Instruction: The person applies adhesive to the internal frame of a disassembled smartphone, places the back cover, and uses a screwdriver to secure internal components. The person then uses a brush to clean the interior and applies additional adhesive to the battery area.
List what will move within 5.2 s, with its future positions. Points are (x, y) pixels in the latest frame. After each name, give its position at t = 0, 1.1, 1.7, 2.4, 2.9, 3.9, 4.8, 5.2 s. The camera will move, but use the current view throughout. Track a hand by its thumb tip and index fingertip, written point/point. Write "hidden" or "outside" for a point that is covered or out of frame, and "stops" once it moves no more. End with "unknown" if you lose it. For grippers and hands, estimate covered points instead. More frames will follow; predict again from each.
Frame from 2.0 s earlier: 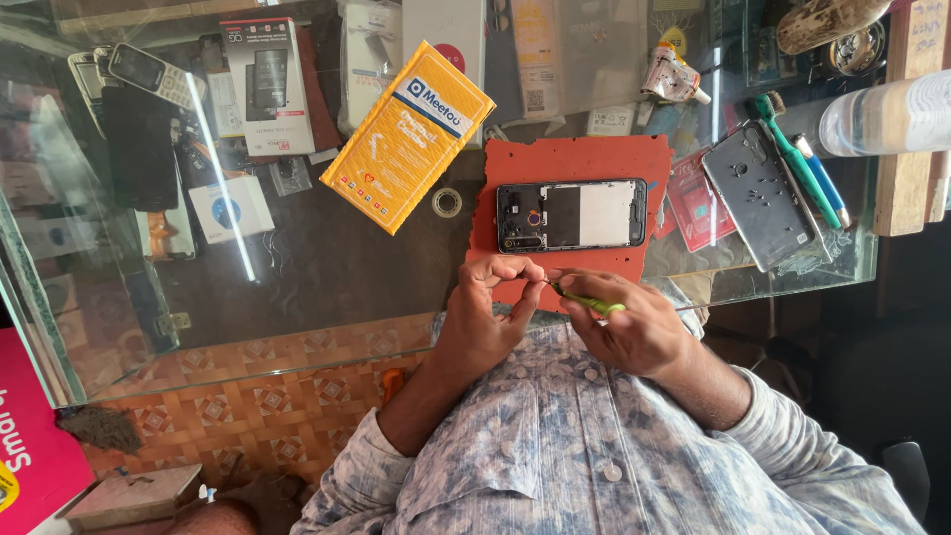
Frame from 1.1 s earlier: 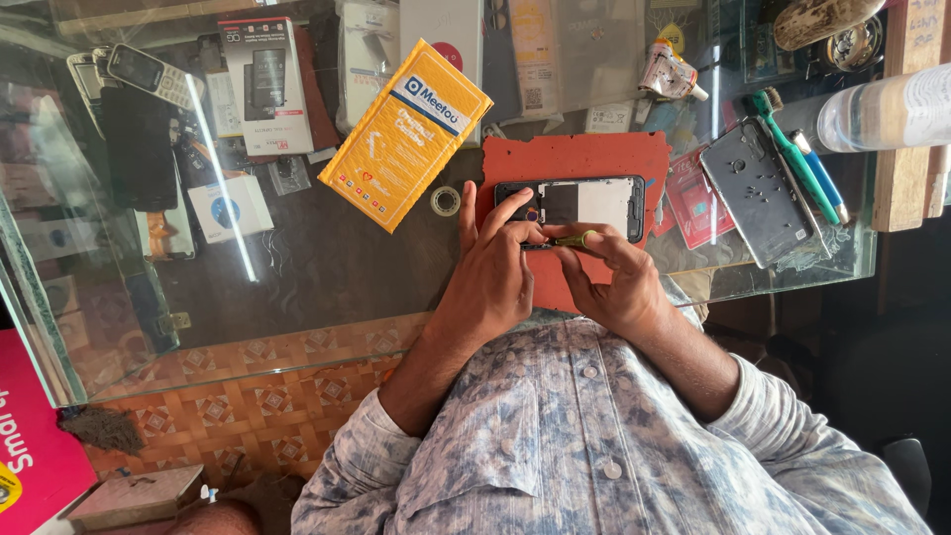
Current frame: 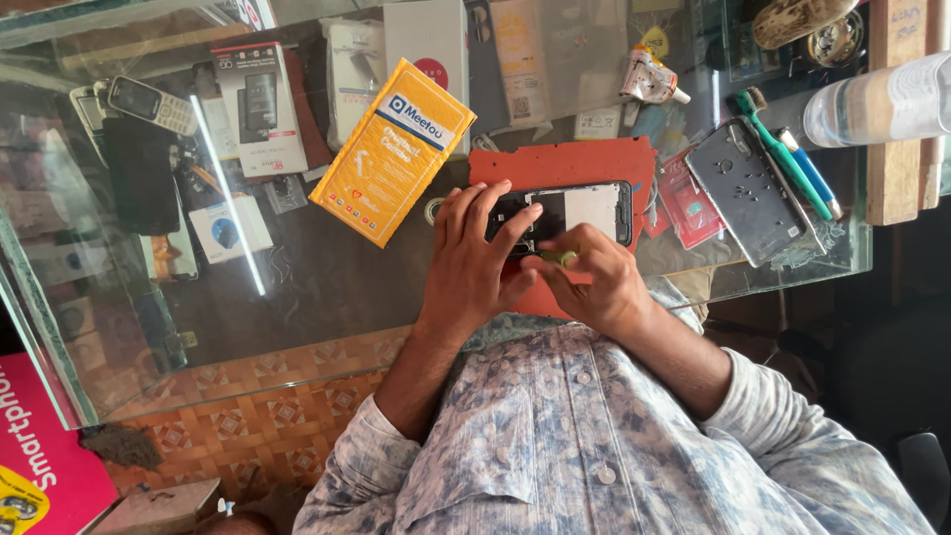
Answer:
green precision screwdriver: (559, 257) (644, 203) (782, 198) (768, 180) (579, 120) (701, 187) (783, 144) (698, 233)
black phone back cover: (747, 193) (747, 193) (747, 191) (723, 184) (554, 150) (535, 161) stops
left hand: (544, 259)/(529, 206) (548, 256)/(536, 200) (547, 262)/(543, 204) (544, 273)/(540, 218) (527, 273)/(510, 241) (489, 170)/(484, 160) (501, 183)/(495, 184) (499, 203)/(491, 197)
right hand: (522, 259)/(563, 242) (642, 227)/(674, 194) (729, 248)/(795, 189) (722, 236)/(775, 168) (581, 193)/(583, 102) (699, 197)/(708, 182) (783, 152)/(797, 138) (657, 240)/(684, 219)

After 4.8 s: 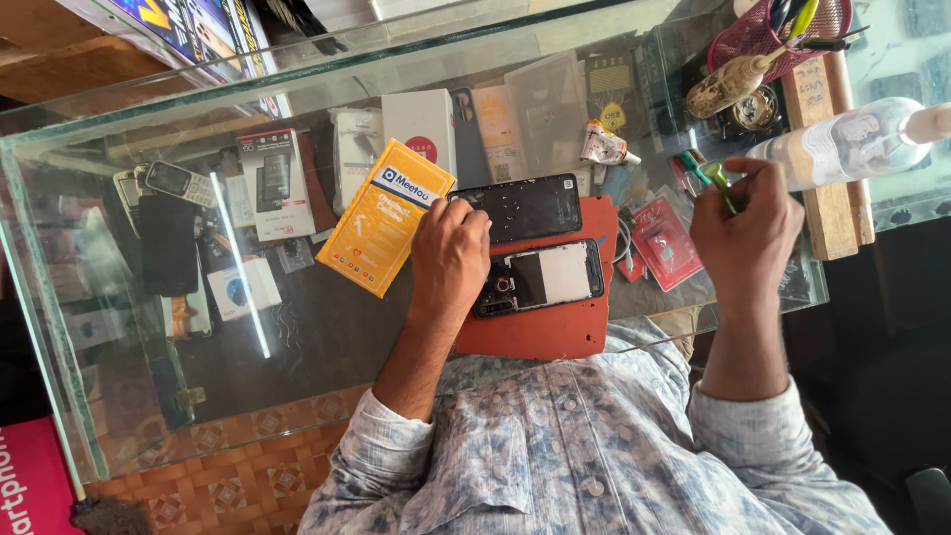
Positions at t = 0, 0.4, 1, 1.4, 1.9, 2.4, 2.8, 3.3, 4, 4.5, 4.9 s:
green precision screwdriver: (719, 183) (655, 256) (579, 306) (574, 320) (544, 313) (528, 257) (512, 259) (517, 255) (525, 254) (523, 253) (537, 244)
left hand: (486, 224)/(481, 225) (485, 240)/(478, 235) (516, 312)/(481, 289) (524, 321)/(488, 308) (518, 303)/(490, 288) (487, 276)/(490, 258) (491, 284)/(480, 261) (533, 315)/(507, 268) (532, 303)/(512, 265) (527, 307)/(513, 266) (526, 310)/(518, 268)
right hand: (721, 190)/(729, 178) (622, 266)/(641, 244) (559, 314)/(622, 304) (550, 333)/(612, 322) (539, 311)/(556, 310) (531, 268)/(538, 258) (510, 279)/(525, 258) (511, 277)/(527, 255) (495, 256)/(533, 234) (514, 259)/(525, 248) (520, 255)/(538, 243)

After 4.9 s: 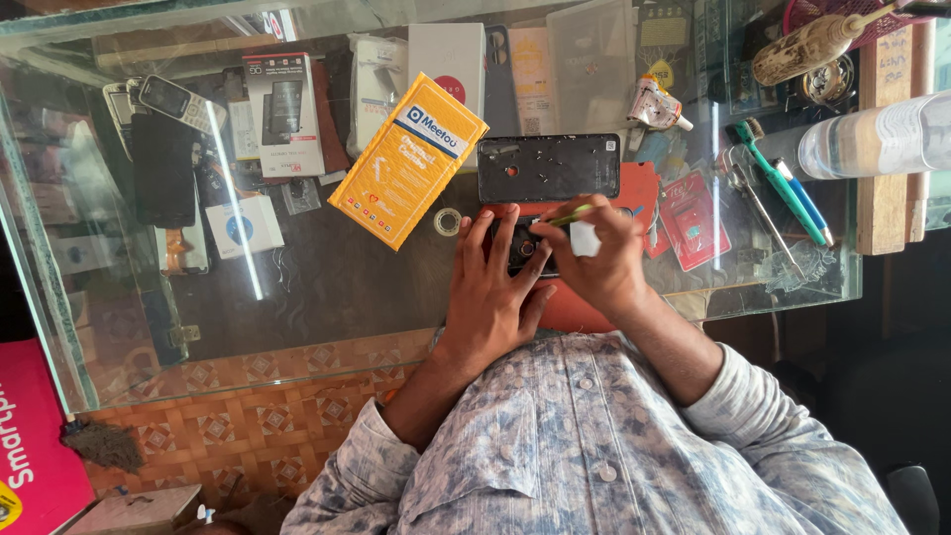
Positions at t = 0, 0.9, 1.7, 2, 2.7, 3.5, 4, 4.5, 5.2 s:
green precision screwdriver: (568, 217) (724, 210) (708, 220) (608, 267) (565, 283) (555, 241) (547, 245) (551, 245) (565, 251)
left hand: (547, 287)/(544, 242) (535, 179)/(539, 178) (511, 194)/(500, 184) (513, 275)/(488, 264) (534, 275)/(511, 255) (483, 210)/(488, 193) (509, 161)/(503, 165) (514, 172)/(504, 168) (486, 266)/(459, 249)
right hand: (546, 227)/(570, 216) (690, 214)/(765, 207) (673, 227)/(750, 216) (588, 278)/(657, 262) (554, 285)/(578, 279) (540, 257)/(566, 241) (548, 262)/(568, 251) (546, 275)/(570, 251) (531, 253)/(580, 232)

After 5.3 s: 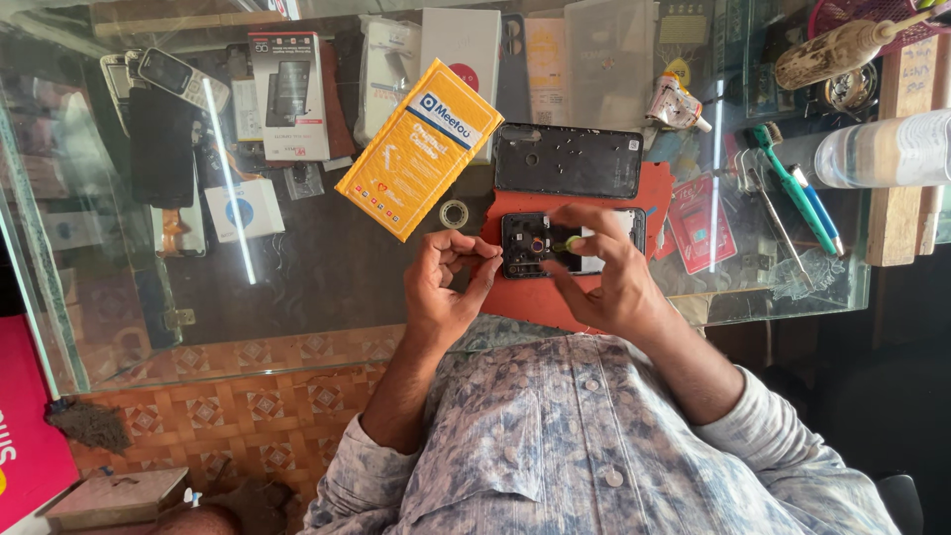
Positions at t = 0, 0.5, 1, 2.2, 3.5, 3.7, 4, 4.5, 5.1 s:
green precision screwdriver: (571, 245) (569, 246) (568, 264) (539, 235) (536, 239) (538, 244) (533, 239) (548, 218) (565, 248)
left hand: (496, 261)/(470, 243) (502, 263)/(480, 247) (519, 275)/(493, 257) (505, 251)/(493, 228) (564, 139)/(557, 138) (550, 143)/(548, 147) (557, 143)/(549, 139) (491, 208)/(475, 199) (512, 249)/(487, 230)
right hand: (559, 270)/(591, 251) (550, 252)/(585, 242) (549, 279)/(605, 264) (535, 246)/(551, 232) (510, 263)/(544, 247) (511, 249)/(540, 245) (521, 243)/(542, 233) (524, 239)/(544, 222) (533, 255)/(605, 248)

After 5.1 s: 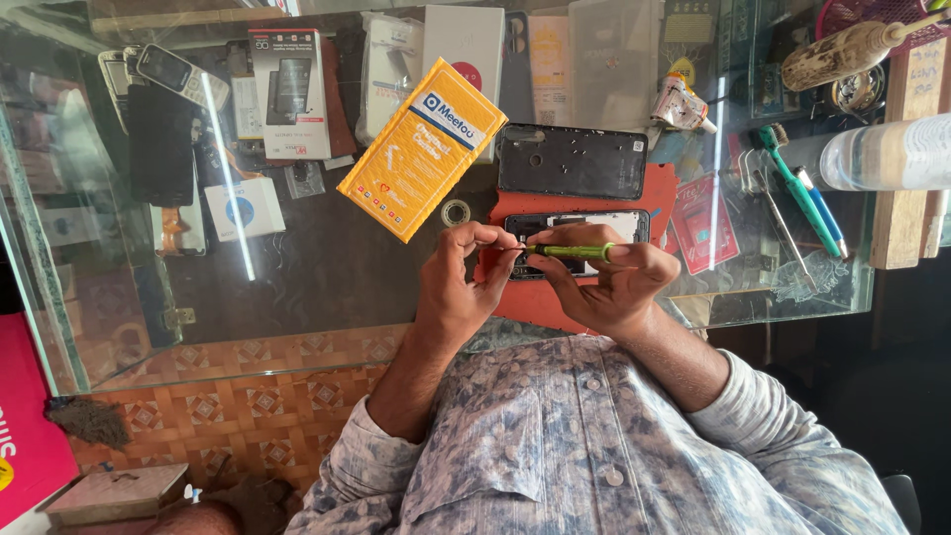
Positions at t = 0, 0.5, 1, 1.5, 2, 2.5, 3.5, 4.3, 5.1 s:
green precision screwdriver: (569, 251) (564, 251) (545, 228) (542, 213) (526, 212) (525, 211) (534, 219) (768, 250) (645, 273)
left hand: (515, 251)/(490, 232) (514, 249)/(487, 232) (520, 236)/(495, 212) (495, 234)/(495, 209) (539, 290)/(489, 210) (537, 289)/(494, 211) (530, 287)/(496, 214) (565, 144)/(566, 150) (505, 261)/(493, 246)
right hand: (537, 258)/(610, 252) (535, 257)/(606, 256) (542, 232)/(569, 232) (541, 224)/(556, 213) (523, 235)/(541, 211) (518, 237)/(543, 220) (526, 229)/(537, 216) (725, 245)/(814, 253) (613, 278)/(695, 269)

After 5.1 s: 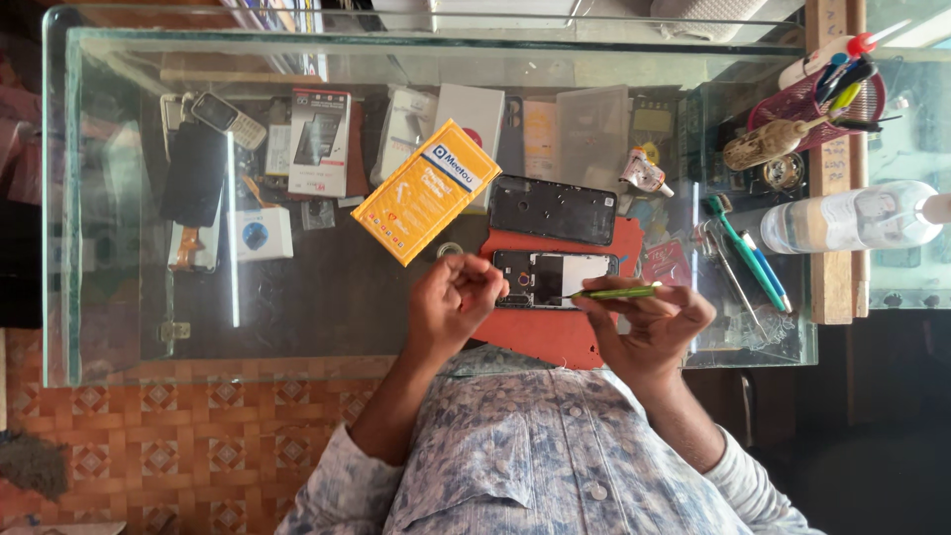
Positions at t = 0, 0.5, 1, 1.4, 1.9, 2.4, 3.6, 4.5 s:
green precision screwdriver: (615, 293) (564, 316) (525, 279) (515, 273) (516, 272) (518, 276) (497, 280) (705, 275)
left hand: (496, 284)/(486, 270) (514, 318)/(490, 297) (499, 294)/(477, 264) (481, 296)/(476, 267) (485, 298)/(477, 264) (505, 306)/(477, 255) (511, 297)/(473, 247) (553, 192)/(552, 196)
right hand: (589, 300)/(655, 286) (540, 326)/(598, 314) (520, 290)/(537, 281) (520, 283)/(519, 270) (519, 281)/(522, 268) (500, 295)/(519, 277) (502, 297)/(505, 278) (682, 279)/(739, 266)

